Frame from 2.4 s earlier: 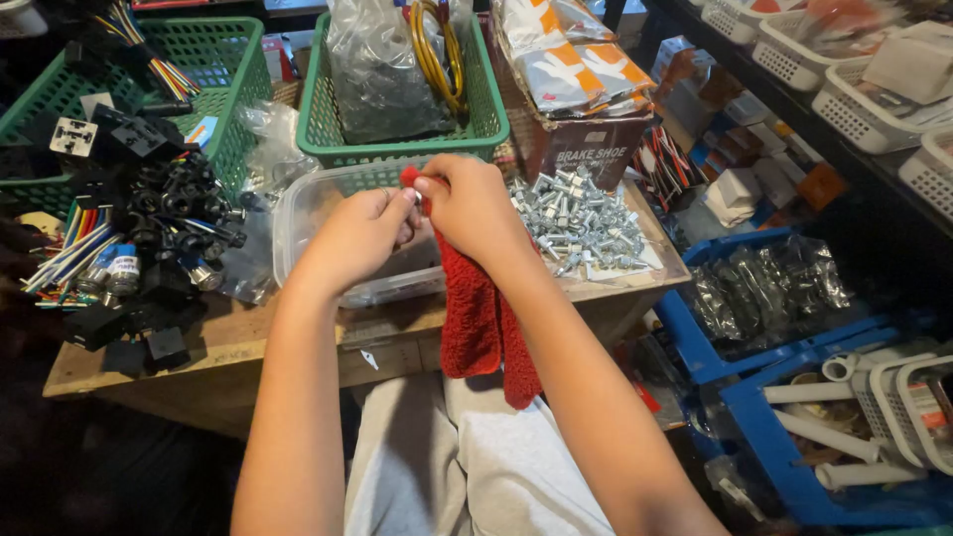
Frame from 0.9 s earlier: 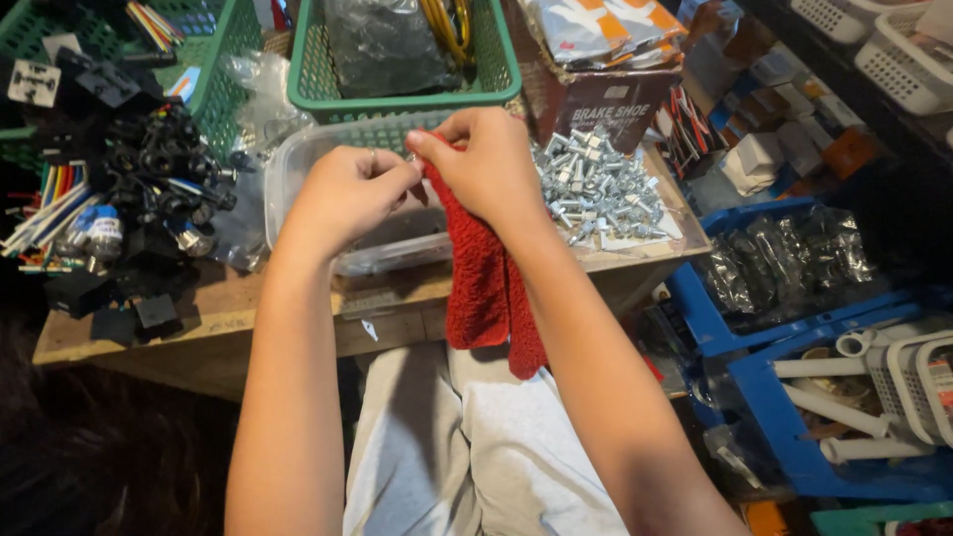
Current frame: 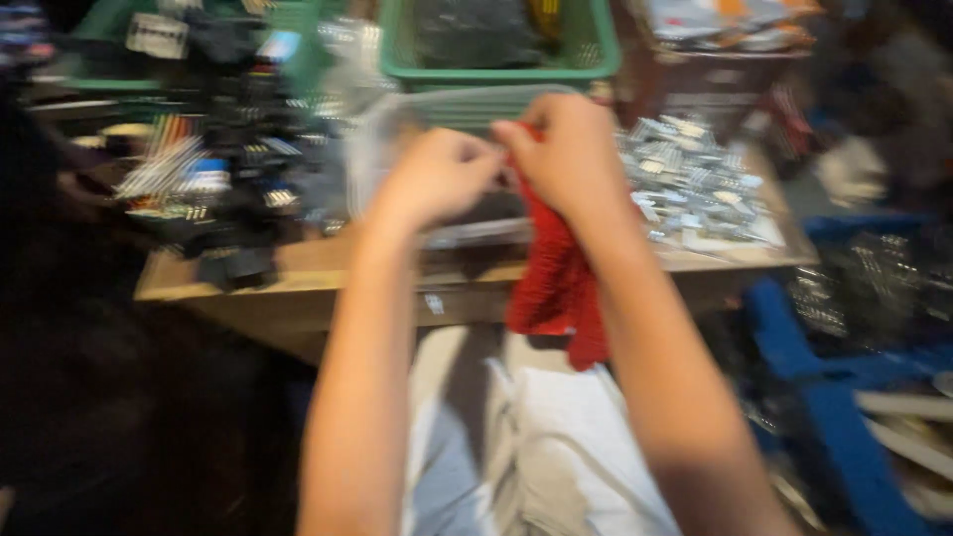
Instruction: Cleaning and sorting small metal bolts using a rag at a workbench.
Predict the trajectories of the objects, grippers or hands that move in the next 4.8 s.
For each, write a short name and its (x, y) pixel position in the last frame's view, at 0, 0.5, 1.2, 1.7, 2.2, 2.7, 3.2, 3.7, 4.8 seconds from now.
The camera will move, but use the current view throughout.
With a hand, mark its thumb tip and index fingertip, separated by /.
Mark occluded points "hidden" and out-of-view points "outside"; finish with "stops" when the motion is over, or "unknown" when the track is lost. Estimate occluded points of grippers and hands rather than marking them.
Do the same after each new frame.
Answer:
left hand: (499, 156)/(486, 192) (494, 143)/(491, 185) (505, 159)/(492, 190) (497, 144)/(496, 176) (506, 149)/(504, 150) (496, 160)/(498, 150) (506, 166)/(506, 154) (502, 151)/(492, 141) (506, 156)/(485, 151)
right hand: (497, 125)/(521, 144) (516, 108)/(536, 142) (511, 116)/(524, 125) (507, 118)/(500, 124) (493, 116)/(506, 121) (504, 130)/(524, 145) (516, 93)/(524, 92) (510, 106)/(517, 101) (516, 99)/(527, 82)

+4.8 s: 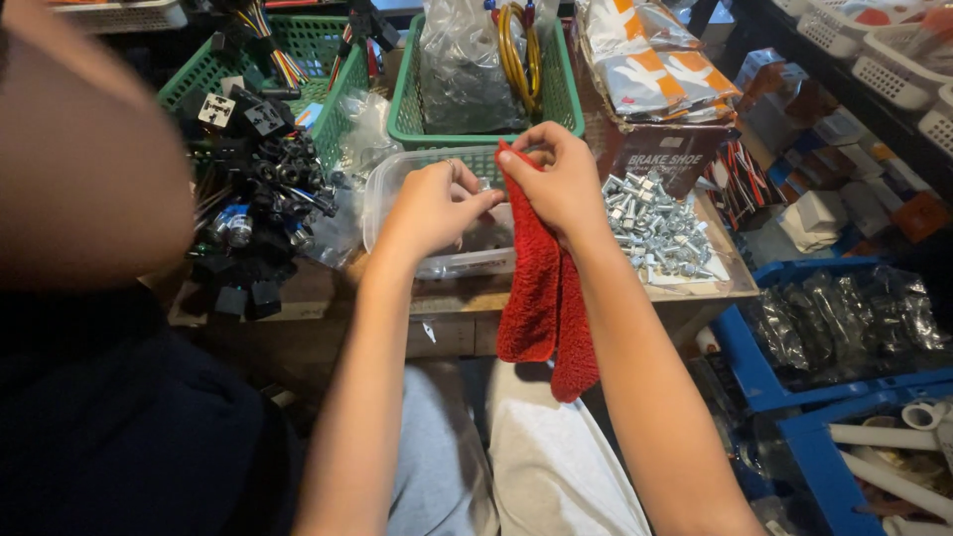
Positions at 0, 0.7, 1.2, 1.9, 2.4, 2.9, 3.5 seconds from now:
red rag: (542, 286) (543, 290) (543, 293) (546, 300) (543, 299) (542, 307) (551, 311)
small silver bolt: (485, 185) (489, 189) (486, 190) (476, 199) (491, 201) (491, 221) (488, 226)
left hand: (495, 204)/(477, 201) (492, 205)/(479, 201) (494, 205)/(475, 205) (487, 212)/(470, 215) (488, 217)/(483, 203) (490, 244)/(490, 227) (495, 251)/(489, 244)
right hand: (501, 159)/(511, 145) (495, 174)/(502, 159) (490, 180)/(496, 163) (485, 196)/(475, 191) (492, 187)/(491, 177) (492, 201)/(493, 202) (485, 227)/(502, 231)

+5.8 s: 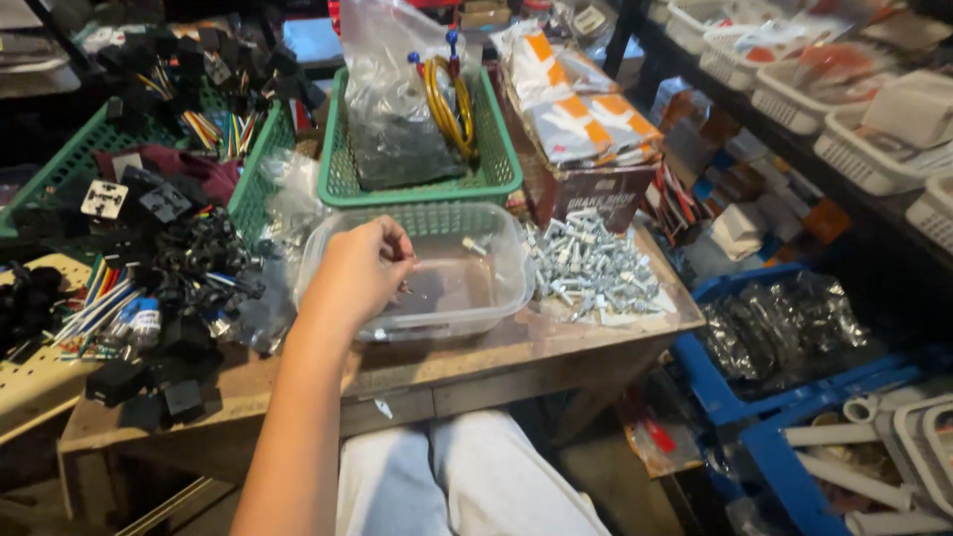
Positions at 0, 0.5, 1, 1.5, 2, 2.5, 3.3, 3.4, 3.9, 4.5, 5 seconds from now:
red rag: hidden hidden hidden (560, 355) (459, 311) (463, 323) (461, 317) stops
small silver bolt: hidden (413, 278) (385, 234) (420, 215) (408, 228) (398, 220) (410, 219) (409, 220) (408, 217) (410, 221) (401, 213)
left hand: (410, 271)/(406, 261) (418, 262)/(414, 255) (391, 207)/(372, 197) (418, 232)/(412, 193) (412, 244)/(411, 189) (414, 242)/(406, 202) (411, 230)/(404, 188) (412, 231)/(405, 191) (414, 238)/(408, 218) (404, 247)/(405, 225) (411, 236)/(400, 222)

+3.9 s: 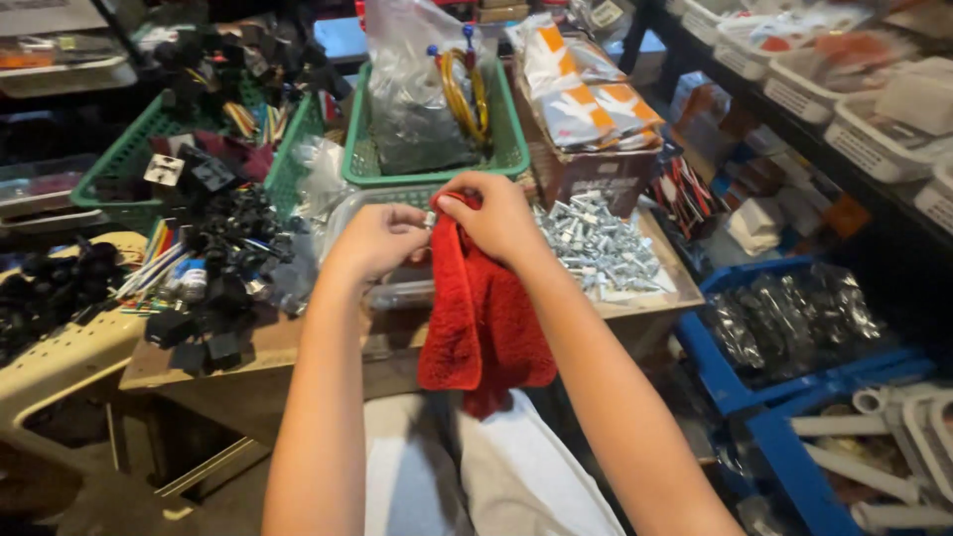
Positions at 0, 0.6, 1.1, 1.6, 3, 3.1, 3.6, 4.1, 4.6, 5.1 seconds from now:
right hand: (439, 202)/(435, 193) (445, 191)/(452, 183) (432, 201)/(437, 184) (434, 206)/(438, 191) (427, 216)/(430, 209) (429, 217)/(429, 209) (434, 207)/(446, 198) (435, 209)/(443, 201) (431, 215)/(437, 208) (435, 207)/(439, 201)

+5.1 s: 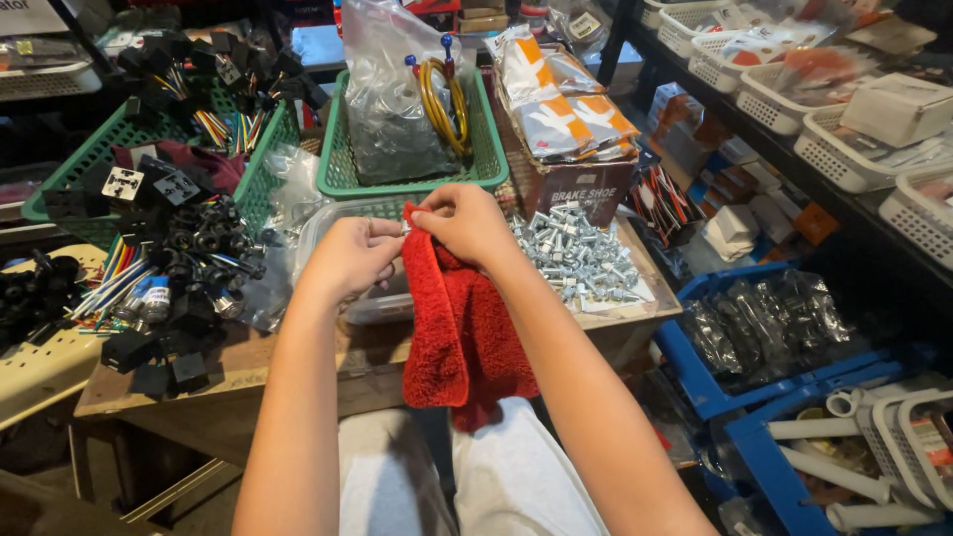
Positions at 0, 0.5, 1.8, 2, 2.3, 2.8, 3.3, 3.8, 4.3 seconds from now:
right hand: (412, 218)/(417, 212) (412, 221)/(418, 216) (412, 216)/(418, 204) (412, 218)/(416, 207) (398, 223)/(393, 210) (402, 220)/(406, 210) (405, 214)/(403, 208) (408, 218)/(408, 211) (408, 211)/(414, 202)

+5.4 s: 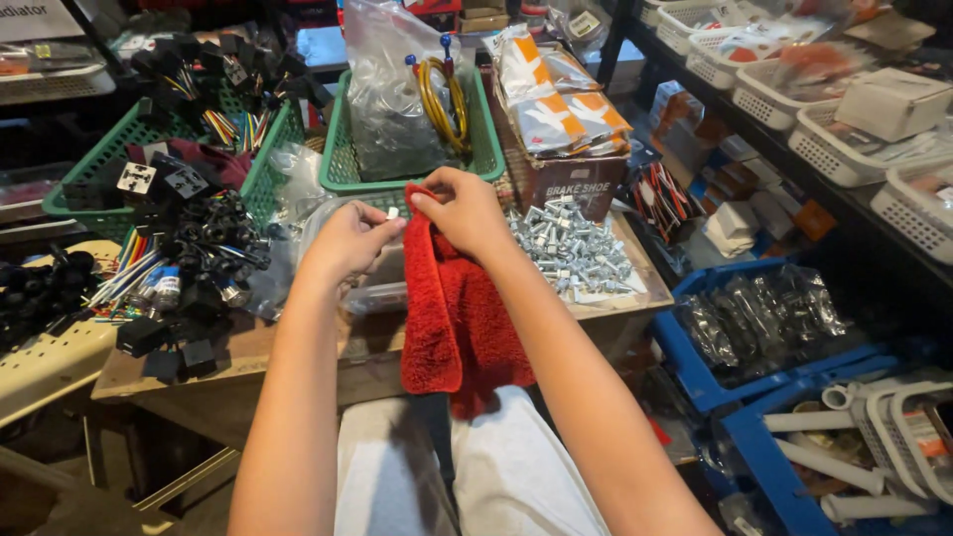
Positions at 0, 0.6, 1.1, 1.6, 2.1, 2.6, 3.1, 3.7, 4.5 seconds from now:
red rag: (457, 310) (465, 313) (462, 323) (467, 316) (466, 315) (461, 317) (504, 407) (636, 467) (484, 315)
small silver bolt: (393, 213) (403, 223) (408, 233) (410, 229) (414, 225) (415, 218) (417, 225) (421, 220) (421, 204)
left hand: (401, 226)/(385, 225) (406, 231)/(400, 223) (372, 181)/(352, 159) (385, 166)/(350, 117) (414, 239)/(412, 228) (410, 226)/(418, 234) (407, 238)/(411, 235) (411, 232)/(415, 253) (426, 220)/(423, 234)
right hand: (414, 200)/(419, 189) (402, 217)/(404, 209) (412, 219)/(413, 221) (417, 216)/(422, 216) (423, 208)/(427, 203) (426, 211)/(433, 210) (625, 256)/(595, 256) (744, 459)/(656, 469) (421, 191)/(429, 180)

